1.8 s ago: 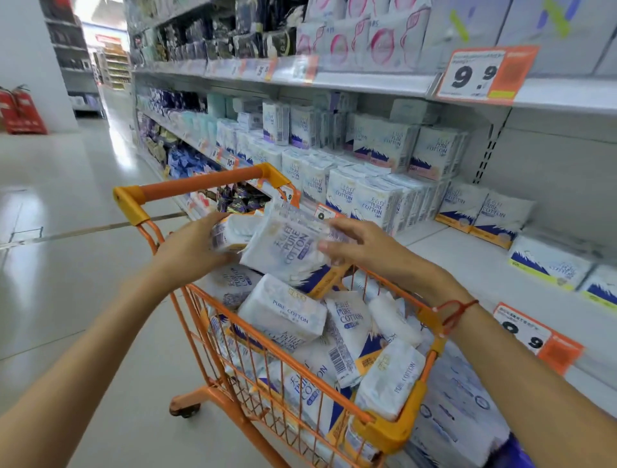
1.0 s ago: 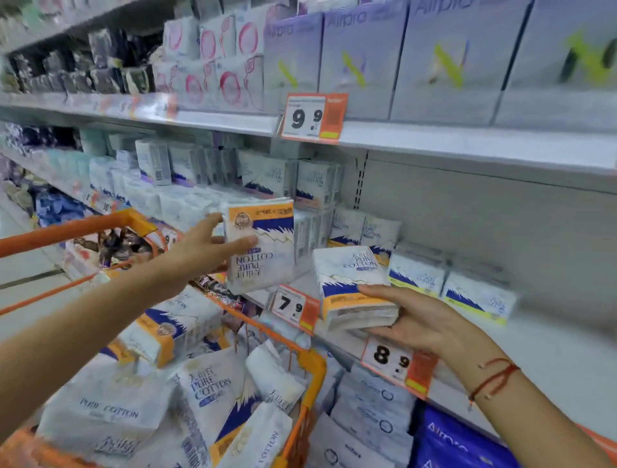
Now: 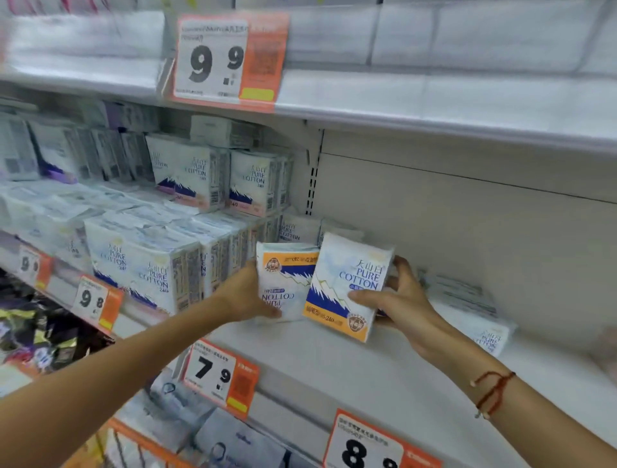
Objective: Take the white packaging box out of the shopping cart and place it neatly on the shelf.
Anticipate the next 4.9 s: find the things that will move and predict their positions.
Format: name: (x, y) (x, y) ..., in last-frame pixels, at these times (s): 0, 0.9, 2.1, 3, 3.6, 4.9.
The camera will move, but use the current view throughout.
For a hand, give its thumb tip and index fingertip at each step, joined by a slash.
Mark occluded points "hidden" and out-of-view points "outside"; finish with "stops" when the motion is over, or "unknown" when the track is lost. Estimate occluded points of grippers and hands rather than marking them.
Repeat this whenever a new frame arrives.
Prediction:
white cotton pad pack with orange band: (285, 282) (283, 295) (292, 253) (288, 248) stops
white cotton pad pack with orange band: (347, 286) (342, 312) (323, 262) (334, 253) stops
left hand: (279, 317)/(266, 267) (273, 306)/(295, 247) (276, 243)/(294, 216) (266, 291)/(282, 257) outside outside
right hand: (348, 296)/(372, 260) (341, 333)/(350, 263) (327, 272)/(333, 229) (301, 316)/(297, 269) outside outside

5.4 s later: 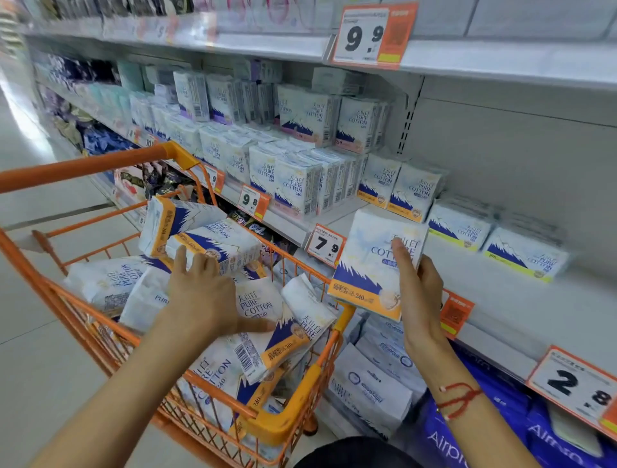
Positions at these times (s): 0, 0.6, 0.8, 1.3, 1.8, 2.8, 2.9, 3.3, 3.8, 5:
white cotton pad pack with orange band: (378, 263) (412, 230) (443, 205) (406, 208) (399, 199) (407, 189) stops
white cotton pad pack with orange band: (268, 326) (299, 219) (351, 180) (368, 193) (372, 186) (370, 178) stops
white cotton pad pack with orange band: (147, 299) (147, 299) (147, 299) (147, 299) (147, 299) (147, 299) (147, 299) (169, 310) (164, 305) (365, 193)
white cotton pad pack with orange band: (308, 307) (308, 307) (308, 307) (308, 307) (308, 307) (308, 307) (308, 307) (277, 325) (278, 330) (411, 206)
left hand: (278, 324)/(218, 295) (295, 247)/(275, 170) (342, 202)/(335, 139) (358, 191)/(369, 158) (359, 179)/(379, 155) (339, 224)/(338, 198) (320, 237)/(318, 213) (180, 269)/(158, 245) (164, 294)/(163, 255) (369, 173)/(366, 166)
right hand: (398, 238)/(391, 250) (433, 206)/(423, 215) (464, 182)/(464, 195) (410, 198)/(426, 184) (405, 209)/(416, 181) (360, 246)/(352, 245) (338, 263)/(328, 263) (294, 306)/(298, 276) (284, 334)/(295, 293) (414, 189)/(422, 184)

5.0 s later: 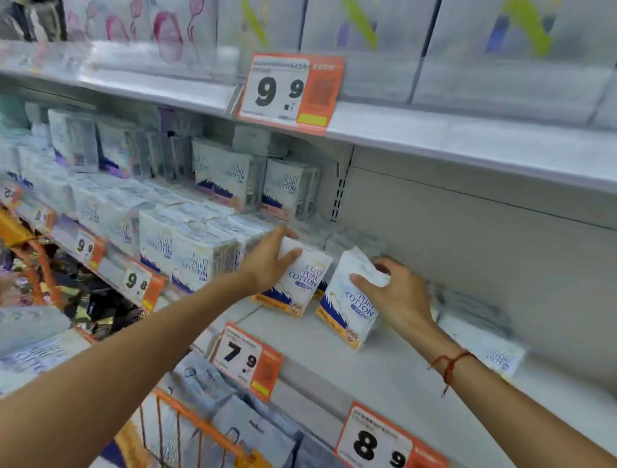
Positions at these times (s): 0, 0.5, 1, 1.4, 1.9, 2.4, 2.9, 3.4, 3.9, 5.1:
white cotton pad pack with orange band: (294, 277) (289, 273) (294, 269) (281, 264) (281, 264) (281, 264) (281, 264) (281, 264) hidden hidden
white cotton pad pack with orange band: (352, 297) (334, 285) (332, 283) (341, 275) (341, 275) (341, 275) (341, 275) (341, 275) (341, 275) hidden
white cotton pad pack with orange band: (40, 359) (40, 359) (40, 359) (40, 359) (57, 384) (72, 403) (144, 354) (248, 332) (346, 315) (325, 292)
white cotton pad pack with orange band: (31, 323) (31, 323) (31, 323) (31, 323) (31, 323) (31, 323) (14, 349) (61, 250) (292, 277) (281, 275)
left hand: (300, 249)/(296, 239) (280, 270)/(312, 235) (284, 267)/(307, 233) (195, 314)/(231, 267) outside outside outside/(54, 297) (41, 262)/outside (291, 277)/(266, 256) (264, 280)/(289, 232)
right hand: (354, 272)/(362, 265) (338, 295)/(346, 253) (335, 292)/(349, 245) (277, 339)/(296, 288) outside/(96, 369) (49, 409)/(69, 426) (125, 375)/(159, 351) (252, 340)/(275, 319) (350, 321)/(370, 305) (325, 312)/(349, 304)

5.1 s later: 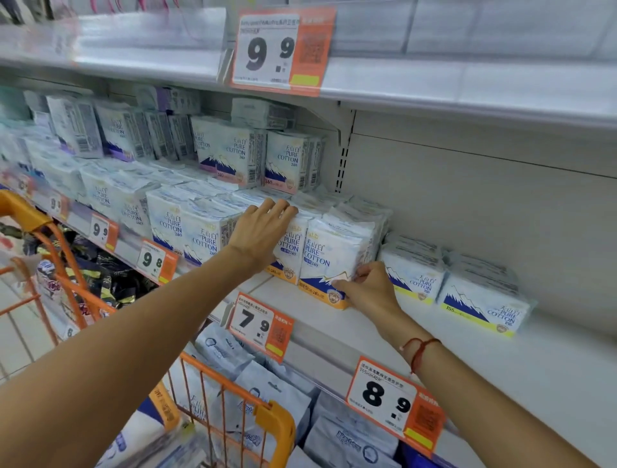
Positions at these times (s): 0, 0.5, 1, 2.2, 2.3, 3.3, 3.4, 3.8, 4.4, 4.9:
white cotton pad pack with orange band: (287, 246) (254, 246) (254, 246) (254, 246) (254, 246) hidden hidden hidden hidden hidden
white cotton pad pack with orange band: (92, 440) (92, 440) (87, 436) (246, 331) (273, 324) (327, 276) (319, 273) (321, 275) (318, 275) (322, 266)
white cotton pad pack with orange band: outside outside outside outside outside (267, 259) (266, 259) (266, 257) (268, 255) (265, 252)
left hand: (272, 253)/(293, 205) (146, 331)/(164, 283) (39, 418)/(19, 405) outside outside/(72, 447) (256, 248)/(275, 216) (255, 248)/(274, 216) (254, 248)/(273, 220) (266, 266)/(278, 213) (28, 380)/(40, 329)
right hand: (332, 279)/(354, 271) (283, 341)/(276, 334) (101, 429)/(151, 402) (230, 363)/(252, 316) (263, 347)/(280, 305) (321, 298)/(366, 267) (313, 295)/(353, 274) (321, 292)/(353, 285) (317, 294)/(345, 283) (223, 378)/(221, 371)

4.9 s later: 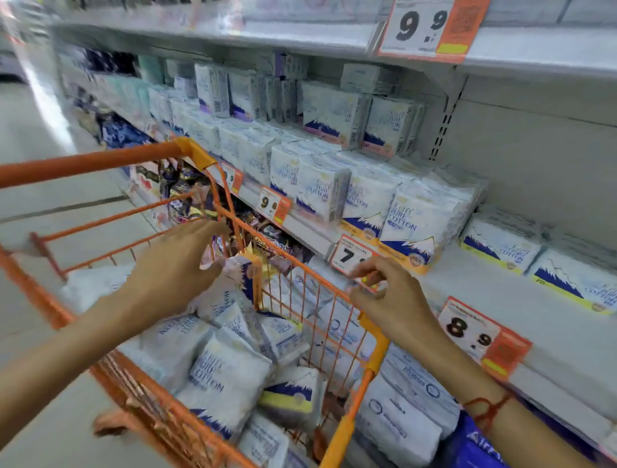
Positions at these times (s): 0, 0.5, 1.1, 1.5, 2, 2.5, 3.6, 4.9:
white cotton pad pack with orange band: (101, 285) (140, 293) (162, 242) (265, 263) (382, 209) (429, 119) (436, 138) (436, 132)
white cotton pad pack with orange band: (224, 381) (218, 386) (279, 309) (332, 285) (417, 255) (516, 192) (484, 145) (486, 143)
left hand: (224, 260)/(228, 231) (188, 316)/(164, 256) (204, 293)/(177, 209) (250, 227)/(271, 230) (357, 214)/(360, 228) (425, 109)/(398, 117) (418, 129)/(435, 112) (377, 181)/(397, 176)
right hand: (346, 284)/(347, 277) (219, 386)/(240, 331) (292, 283)/(288, 276) (348, 259)/(327, 256) (421, 244)/(416, 242) (532, 170)/(523, 187) (484, 158)/(519, 124) (413, 207)/(407, 202)

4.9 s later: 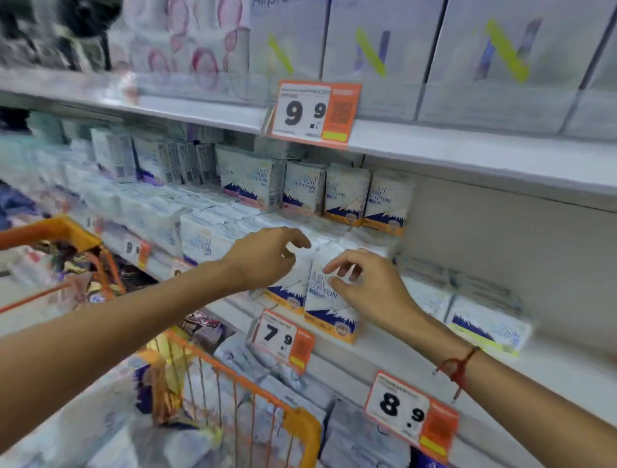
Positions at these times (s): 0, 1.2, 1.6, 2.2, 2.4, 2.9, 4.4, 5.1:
white cotton pad pack with orange band: hidden outside outside outside (162, 359) (303, 183) (332, 198) (332, 198)
white cotton pad pack with orange band: hidden outside outside (229, 395) (288, 338) (382, 219) (383, 207) (383, 207)
white cotton pad pack with orange band: hidden (76, 441) (76, 441) (76, 441) (76, 441) hidden hidden (107, 447)
left hand: (291, 251)/(312, 243) outside outside (125, 462)/(107, 400) (167, 336)/(156, 334) (300, 167)/(292, 184) (294, 233)/(291, 217) (95, 430)/(103, 395)
right hand: (328, 277)/(322, 273) outside/(142, 454) outside/(149, 423) (221, 405)/(237, 341) (306, 330)/(309, 312) (395, 214)/(397, 218) (351, 266)/(353, 267) outside/(169, 432)

